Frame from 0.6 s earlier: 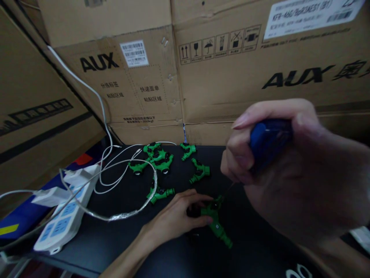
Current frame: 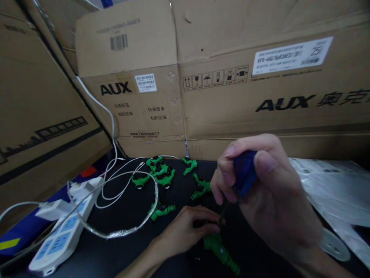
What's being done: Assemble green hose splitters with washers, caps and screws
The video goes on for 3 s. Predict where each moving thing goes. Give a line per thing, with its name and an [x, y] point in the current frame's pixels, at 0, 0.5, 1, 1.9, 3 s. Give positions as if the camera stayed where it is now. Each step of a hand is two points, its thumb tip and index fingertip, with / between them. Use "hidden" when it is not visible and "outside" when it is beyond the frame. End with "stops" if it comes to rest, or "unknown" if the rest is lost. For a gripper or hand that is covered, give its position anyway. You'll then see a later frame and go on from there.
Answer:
blue-handled screwdriver: [242, 178] [229, 173] [224, 171] [224, 174] [219, 176]
green Y-shaped hose splitter: [217, 246] [222, 248] stops
right hand: [252, 155]/[239, 160] [246, 158]/[234, 152] [229, 163]/[235, 147] [240, 201]/[230, 159] unknown

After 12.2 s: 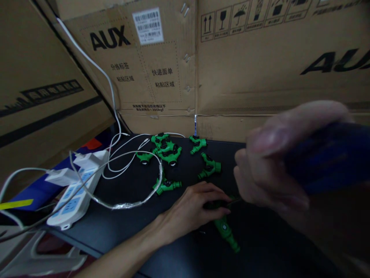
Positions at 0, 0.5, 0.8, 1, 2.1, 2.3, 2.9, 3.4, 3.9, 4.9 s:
small black valve cap: hidden hidden hidden hidden [208, 226] [214, 225] [212, 222] [223, 225] [229, 228] [228, 226]
left hand: [231, 215]/[234, 202] [232, 216]/[233, 204] [217, 206]/[219, 198] [202, 238]/[207, 221] [212, 236]/[208, 223] [219, 234]/[216, 216] [213, 227]/[213, 213] [224, 237]/[221, 215] [216, 226]/[242, 227] [205, 240]/[210, 239]

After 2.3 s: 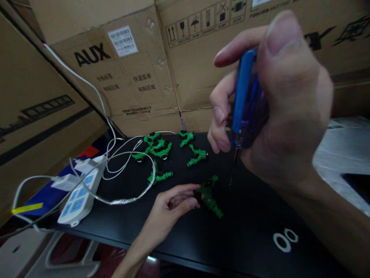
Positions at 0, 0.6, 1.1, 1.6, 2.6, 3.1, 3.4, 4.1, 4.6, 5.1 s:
blue-handled screwdriver: hidden hidden [234, 114] [237, 113] [228, 118] hidden hidden hidden hidden hidden
small black valve cap: [197, 196] [193, 193] [203, 195] [211, 199] [210, 197] [210, 197] [210, 199] [211, 199] hidden hidden
small metal screw: hidden hidden hidden hidden hidden [198, 195] [210, 193] [211, 196] stops
left hand: [198, 200]/[199, 190] [192, 195]/[194, 186] [203, 202]/[201, 188] [200, 199]/[220, 195] [193, 211]/[198, 211] [194, 195]/[204, 196] [206, 191]/[214, 193] [208, 202]/[215, 196] stops

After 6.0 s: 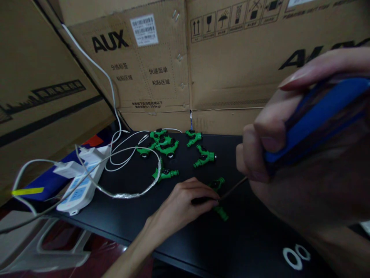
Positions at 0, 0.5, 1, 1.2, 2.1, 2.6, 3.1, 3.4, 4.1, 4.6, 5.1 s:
left hand: [218, 205]/[222, 201] [218, 205]/[223, 200] [217, 203]/[222, 198] [218, 204]/[223, 199] [226, 216]/[217, 200] [222, 212]/[218, 198] [223, 210]/[217, 195] [223, 210]/[219, 195] [220, 205]/[216, 195] [218, 201]/[216, 194] [218, 199]/[218, 193]

